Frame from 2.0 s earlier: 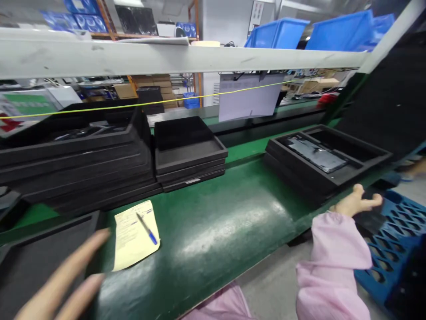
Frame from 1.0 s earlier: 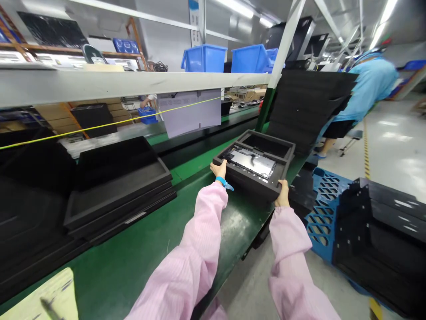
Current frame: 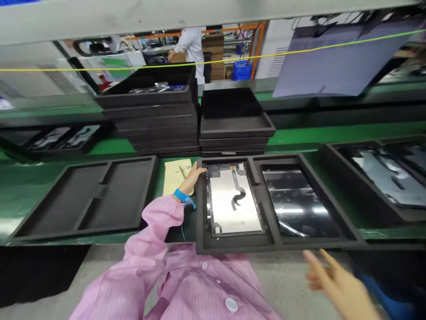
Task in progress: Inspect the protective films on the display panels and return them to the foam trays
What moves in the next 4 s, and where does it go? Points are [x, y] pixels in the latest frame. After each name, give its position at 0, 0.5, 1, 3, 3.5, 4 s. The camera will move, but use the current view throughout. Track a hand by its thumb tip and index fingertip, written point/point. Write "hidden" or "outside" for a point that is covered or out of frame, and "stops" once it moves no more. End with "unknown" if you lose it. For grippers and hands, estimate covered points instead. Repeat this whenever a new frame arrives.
black two-compartment foam tray: [270, 201] [233, 176] stops
display panel with protective film: [233, 200] [235, 201] [230, 170] [193, 210] [178, 206] [202, 185]
display panel with protective film: [300, 201] [272, 183] stops
left hand: [205, 163]/[204, 159] [181, 200]/[186, 192] [174, 194]/[194, 206] [148, 217]/[155, 180] unknown
right hand: [300, 249]/[313, 246] [206, 174]/[209, 166] [206, 132]/[218, 139] [179, 259]/[177, 242] [184, 234]/[194, 235] [204, 140]/[216, 155]

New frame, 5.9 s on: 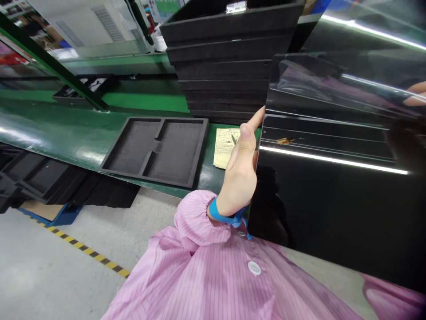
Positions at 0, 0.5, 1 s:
display panel with protective film: [346, 169] [354, 169] [237, 165]
left hand: [240, 121]/[271, 102] [230, 126]/[269, 102] [208, 138]/[214, 129]

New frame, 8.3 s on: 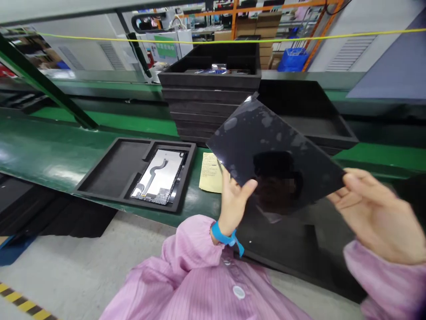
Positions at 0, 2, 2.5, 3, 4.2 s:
display panel with protective film: [276, 160] [288, 209] [278, 216] [327, 210] [328, 193]
left hand: [256, 182]/[231, 157] [247, 214]/[235, 167] [226, 210]/[219, 172] unknown

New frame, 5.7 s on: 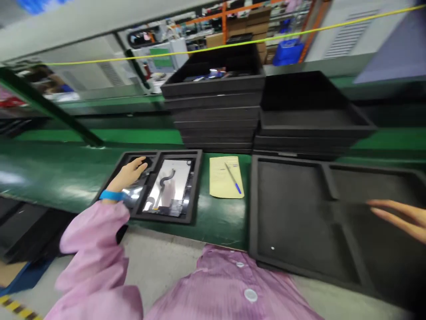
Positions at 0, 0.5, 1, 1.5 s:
black two-compartment foam tray: [336, 218] [339, 225] [326, 157] [315, 95]
left hand: [151, 164]/[150, 160] [263, 242]/[249, 203] [255, 209]/[259, 188] [253, 211]/[257, 199]

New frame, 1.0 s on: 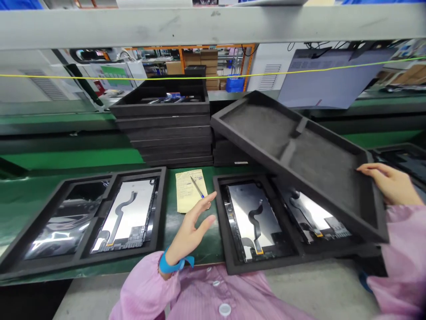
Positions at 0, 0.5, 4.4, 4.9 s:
black two-compartment foam tray: [261, 156] [247, 118] [250, 118] [250, 118]
display panel with protective film: [254, 220] [254, 220] [267, 212] [234, 216]
left hand: [212, 215]/[215, 195] [213, 217]/[218, 206] [213, 245]/[198, 199] [197, 220]/[185, 194]

